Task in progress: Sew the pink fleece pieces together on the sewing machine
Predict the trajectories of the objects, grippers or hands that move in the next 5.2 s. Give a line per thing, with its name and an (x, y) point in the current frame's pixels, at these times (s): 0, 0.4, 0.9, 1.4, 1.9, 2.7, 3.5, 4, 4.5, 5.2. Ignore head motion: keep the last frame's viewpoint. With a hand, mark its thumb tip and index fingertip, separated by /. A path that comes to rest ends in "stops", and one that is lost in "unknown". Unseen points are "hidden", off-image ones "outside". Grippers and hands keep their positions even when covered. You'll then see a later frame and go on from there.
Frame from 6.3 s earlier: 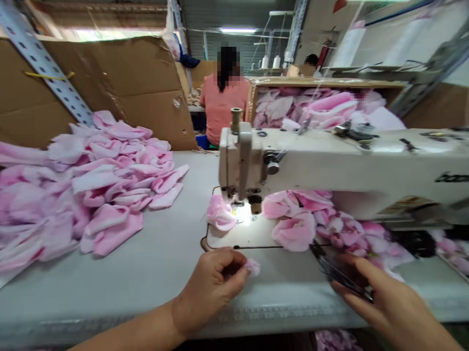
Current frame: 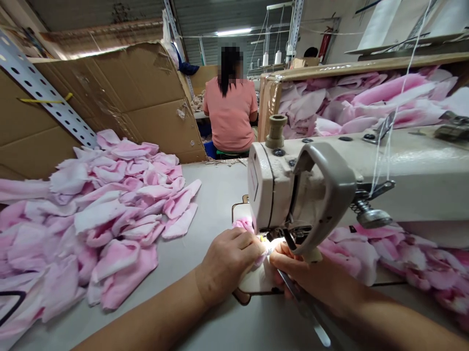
metal tweezers: hidden (306, 295) (281, 250) (280, 251) (280, 248) (283, 252) (280, 258) stops
left hand: (263, 253)/(260, 258) (263, 249)/(263, 252) (263, 248)/(264, 250) (264, 253)/(264, 255) (256, 247)/(259, 257) (263, 254)/(266, 255) (262, 260)/(270, 255) (261, 256)/(268, 257) (257, 252)/(262, 255) (260, 252)/(258, 261)

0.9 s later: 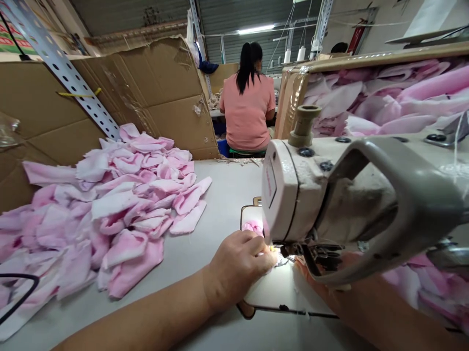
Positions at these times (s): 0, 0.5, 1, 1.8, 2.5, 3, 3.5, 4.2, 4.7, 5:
metal tweezers: (292, 259) (290, 261) (291, 258) (294, 263) (290, 269) (290, 270) (289, 269) (290, 266) (290, 260) (291, 260)
left hand: (272, 256)/(273, 258) (273, 261)/(272, 263) (265, 254)/(267, 266) (272, 263)/(275, 265) (270, 270)/(280, 265) (269, 264)/(277, 266) (265, 259)/(271, 263) (269, 260)/(265, 270) (271, 258)/(271, 266) (268, 261)/(267, 268)
right hand: (310, 284)/(310, 289) (312, 282)/(314, 282) (312, 276)/(310, 278) (315, 272)/(330, 293) (316, 281)/(314, 293) (310, 276)/(310, 292) (308, 272)/(305, 285) (314, 275)/(318, 292) (315, 274)/(313, 282) (313, 273)/(313, 283)

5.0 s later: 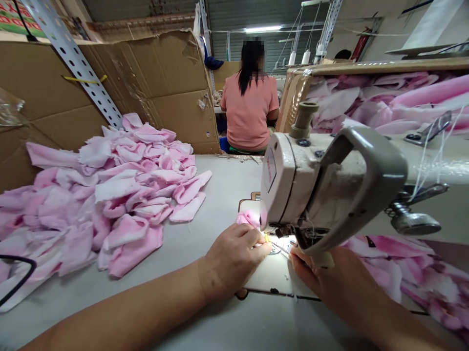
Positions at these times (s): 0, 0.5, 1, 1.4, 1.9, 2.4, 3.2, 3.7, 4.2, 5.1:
metal tweezers: (283, 250) (283, 245) (280, 256) (269, 258) (269, 270) (270, 269) (277, 255) (272, 255) (270, 272) (277, 273)
pink fleece piece with yellow spot: (250, 221) (248, 221) (253, 237) (257, 240) (254, 234) (256, 237) (256, 229) (259, 241) (259, 246) (259, 249)
left hand: (262, 249)/(260, 256) (255, 249)/(260, 256) (234, 235)/(253, 234) (247, 241)/(258, 246) (261, 261)/(263, 262) (265, 258)/(259, 263) (262, 247)/(260, 253) (264, 245)/(258, 246) (245, 257)/(263, 252) (261, 244)/(258, 252)
right hand: (303, 261)/(301, 270) (301, 253)/(304, 264) (304, 265)/(309, 275) (284, 261)/(289, 275) (288, 275)/(291, 292) (292, 278)/(293, 292) (294, 259)/(293, 268) (288, 258)/(289, 261) (285, 273)/(298, 293) (296, 273)/(305, 290)

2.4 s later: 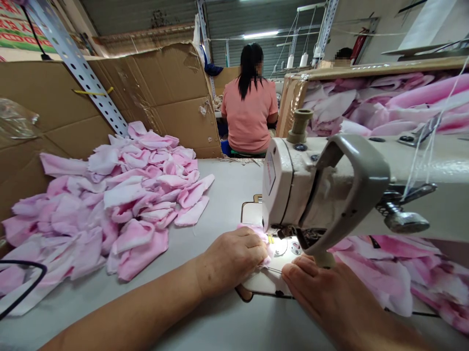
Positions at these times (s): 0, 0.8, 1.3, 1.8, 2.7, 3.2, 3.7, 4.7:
metal tweezers: (275, 271) (281, 257) (276, 257) (275, 274) (282, 274) (283, 269) (286, 260) (287, 254)
pink fleece piece with yellow spot: (259, 239) (259, 231) (262, 243) (263, 248) (263, 250) (265, 244) (268, 244) (261, 235)
left hand: (269, 260)/(264, 265) (266, 249)/(264, 255) (268, 247)/(262, 248) (249, 259)/(267, 254) (265, 246)/(262, 253) (270, 266)/(275, 258) (271, 255)/(269, 258) (267, 260)/(278, 259)
right hand: (298, 280)/(298, 294) (299, 261)/(298, 269) (293, 259)/(294, 263) (290, 275)/(303, 295) (300, 275)/(310, 292) (302, 271)/(302, 284) (306, 261)/(309, 273) (309, 260)/(315, 275)

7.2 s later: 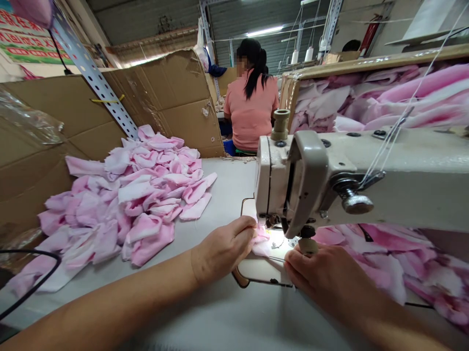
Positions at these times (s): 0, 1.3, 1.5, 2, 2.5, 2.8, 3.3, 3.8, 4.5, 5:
metal tweezers: (277, 259) (283, 244) (283, 245) (280, 245) (279, 242) (279, 241) (279, 241) (279, 241) (284, 249) (280, 255)
pink fleece piece with yellow spot: (261, 241) (258, 231) (257, 228) (258, 228) (256, 225) (259, 235) (257, 224) (256, 224) (262, 235) (259, 231)
left hand: (254, 239)/(263, 238) (262, 248)/(264, 251) (260, 248)/(259, 254) (263, 248)/(261, 252) (259, 245)/(263, 250) (260, 242)/(257, 242) (263, 243)/(256, 249) (264, 253)/(262, 249) (265, 245)/(260, 250) (267, 250)/(268, 252)
right hand: (293, 261)/(302, 278) (303, 251)/(314, 266) (300, 254)/(309, 267) (297, 249)/(303, 263) (295, 248)/(301, 259) (295, 247)/(294, 252) (295, 250)/(297, 255) (294, 249)/(298, 255) (301, 255)/(310, 268) (298, 256)/(306, 271)

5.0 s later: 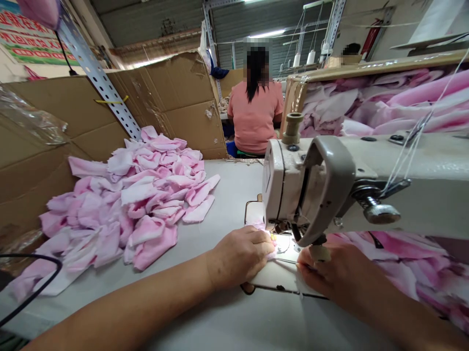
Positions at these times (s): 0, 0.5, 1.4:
metal tweezers: (287, 260) (289, 247) (288, 245)
left hand: (274, 255)/(275, 256) (270, 257)/(269, 264) (271, 250)/(268, 258)
right hand: (306, 262)/(315, 278) (305, 253)/(315, 265) (304, 248)/(304, 255)

